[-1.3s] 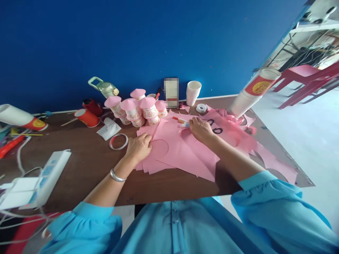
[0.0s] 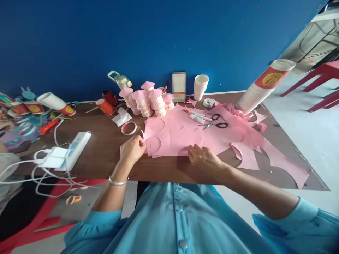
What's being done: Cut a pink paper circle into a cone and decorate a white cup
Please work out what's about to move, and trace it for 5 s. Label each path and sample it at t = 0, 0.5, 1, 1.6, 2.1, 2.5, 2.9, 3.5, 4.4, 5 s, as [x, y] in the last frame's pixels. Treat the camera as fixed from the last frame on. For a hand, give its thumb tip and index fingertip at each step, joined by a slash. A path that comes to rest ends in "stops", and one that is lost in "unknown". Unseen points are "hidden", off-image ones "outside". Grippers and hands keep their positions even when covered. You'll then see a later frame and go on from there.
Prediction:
red and white tape roll: [129, 128] [129, 128] [129, 128] [116, 135] [170, 136] [170, 139] stops
small curved pink paper scrap: [144, 135] [140, 126] [138, 126] [137, 138] stops
left hand: [142, 143]/[141, 145] [132, 136]/[133, 134] [133, 138]/[133, 139] [119, 140]/[121, 140] [167, 142]/[168, 146] [164, 133]/[165, 134] [165, 131]/[167, 130] stops
right hand: [194, 155]/[193, 157] [185, 151]/[185, 147] [185, 154]/[184, 149] [202, 150]/[197, 153] [203, 152]/[198, 150] [187, 147]/[185, 143] [179, 146]/[176, 148] [174, 157]/[169, 156] [181, 146]/[176, 148] [182, 141]/[178, 140]

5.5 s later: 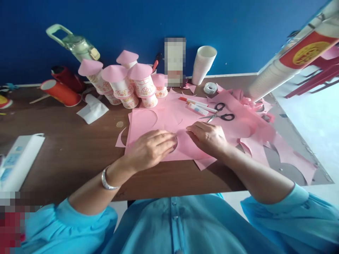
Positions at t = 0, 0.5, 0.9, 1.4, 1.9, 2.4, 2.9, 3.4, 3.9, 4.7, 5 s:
white marker pen: [202, 107] [202, 107] [202, 107] [202, 107] [202, 107] [202, 107] [202, 106] [205, 115] [253, 98] [216, 114] [213, 114]
orange marker cap: [189, 102] [189, 102] [189, 102] [189, 102] [189, 102] [189, 102] [189, 102] [182, 116] [177, 111] [186, 120] [186, 120]
left hand: [171, 147]/[179, 142] [176, 171]/[183, 138] [174, 161]/[183, 138] [171, 149]/[180, 139] [166, 137]/[173, 133] [150, 121]/[154, 119] [154, 116]/[159, 113] [189, 118]/[187, 112] [183, 114]/[182, 114] [190, 186]/[186, 145] [189, 183]/[182, 142]
right hand: [189, 130]/[189, 131] [190, 128]/[190, 131] [200, 119]/[197, 122] [223, 116]/[218, 117] [215, 107]/[209, 108] [205, 111]/[203, 109] [214, 107]/[209, 109] [212, 113]/[208, 113] [246, 97]/[234, 101] [215, 111]/[212, 111] [214, 110]/[214, 112]

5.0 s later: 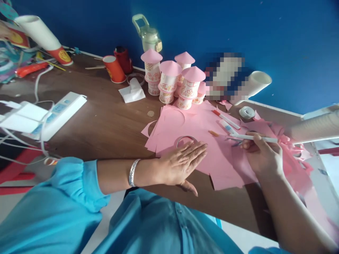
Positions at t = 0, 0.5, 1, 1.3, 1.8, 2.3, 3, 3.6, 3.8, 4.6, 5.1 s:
white marker pen: [252, 138] [245, 132] [176, 121] [174, 125] [189, 118] [211, 125] [230, 150] [226, 170] [223, 177] [218, 166] [218, 167]
left hand: [198, 196]/[205, 153] [198, 196]/[203, 151] [198, 199]/[203, 149] [198, 199]/[204, 150] [197, 196]/[203, 151] [191, 194]/[207, 150] [192, 189]/[207, 149] [192, 184]/[205, 151] [193, 182]/[204, 151] [190, 165]/[202, 153] [187, 157]/[205, 148]
right hand: [253, 135]/[250, 137] [243, 130]/[244, 132] [174, 127]/[181, 127] [172, 130]/[178, 130] [183, 123]/[189, 124] [201, 126]/[206, 129] [214, 148]/[216, 150] [210, 166]/[210, 167] [205, 172]/[205, 173] [204, 174]/[199, 167] [205, 172]/[199, 167]

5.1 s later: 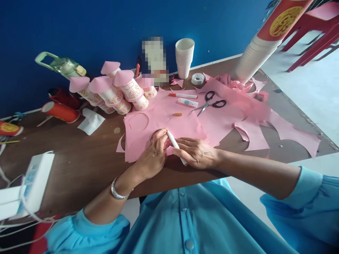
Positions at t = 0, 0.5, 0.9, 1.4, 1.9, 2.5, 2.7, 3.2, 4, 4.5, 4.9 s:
red and white tape roll: [160, 138] [161, 139] [163, 140] [163, 142] [162, 144] [162, 143] [163, 143] [162, 144] [163, 143] [161, 143] [155, 129]
white marker pen: [176, 147] [177, 149] [177, 148] [177, 148] [151, 176] [150, 157] [149, 158] [161, 167] [182, 161] [199, 129] [202, 123]
left hand: [164, 149]/[171, 134] [167, 149]/[169, 132] [161, 145]/[168, 136] [161, 148]/[169, 138] [161, 149]/[172, 135] [159, 147]/[170, 137] [159, 148]/[170, 137] [160, 149]/[169, 137] [160, 147]/[169, 136] [158, 148]/[168, 137] [155, 142]/[161, 119]
right hand: [178, 154]/[173, 153] [178, 155]/[173, 154] [179, 154]/[174, 154] [183, 154]/[172, 154] [153, 184]/[153, 178] [149, 157]/[151, 163] [149, 161]/[152, 166] [162, 172]/[164, 175] [187, 165]/[180, 165] [195, 131]/[193, 130] [198, 126]/[195, 124]

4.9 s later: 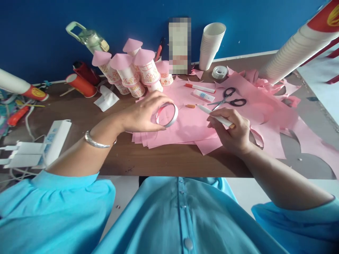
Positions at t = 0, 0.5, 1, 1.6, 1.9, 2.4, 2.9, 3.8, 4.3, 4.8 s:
red and white tape roll: [166, 114] [121, 117] [125, 117] [124, 119] stops
white marker pen: [216, 116] [205, 108] [206, 110] [212, 107] [221, 95] [215, 103] [201, 113] [223, 93] [224, 85] [225, 86]
orange marker cap: [190, 106] [190, 106] [190, 106] [190, 106] [190, 106] [183, 100] [183, 108] [206, 90] [211, 81] [211, 80]
left hand: [163, 128]/[173, 106] [125, 125]/[121, 104] [128, 121]/[129, 106] [128, 112]/[130, 108] [172, 110]/[176, 106] [185, 103]/[185, 102] [183, 110]/[185, 108] [178, 113]/[183, 103] [154, 110]/[153, 111] [158, 120]/[154, 113]
right hand: [211, 119]/[208, 116] [210, 121]/[202, 117] [209, 119]/[208, 105] [214, 117]/[212, 103] [221, 108]/[219, 99] [217, 111]/[212, 107] [207, 116]/[199, 114] [224, 98]/[217, 93] [227, 93]/[217, 93] [230, 97]/[221, 102]

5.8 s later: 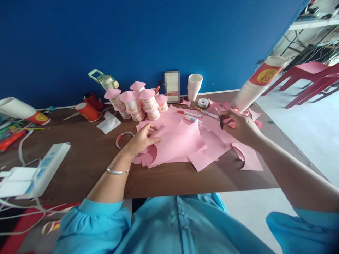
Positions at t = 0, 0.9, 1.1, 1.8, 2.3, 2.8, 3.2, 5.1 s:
black-handled scissors: [220, 119] [205, 130] [207, 132] [219, 133] [247, 131] [243, 128] [248, 129] [192, 135]
pink paper sheet with round cutouts: [174, 138] [169, 138] [172, 142] [184, 155] [191, 157] [187, 140] [185, 138] [135, 115]
left hand: [161, 138]/[156, 132] [151, 126]/[158, 125] unknown
right hand: [222, 122]/[217, 116] [198, 137]/[197, 132] [197, 138]/[195, 133] [201, 133]/[199, 128] [213, 129]/[210, 124] [213, 128]/[212, 125] [211, 133]/[213, 128] [185, 145]/[178, 143]

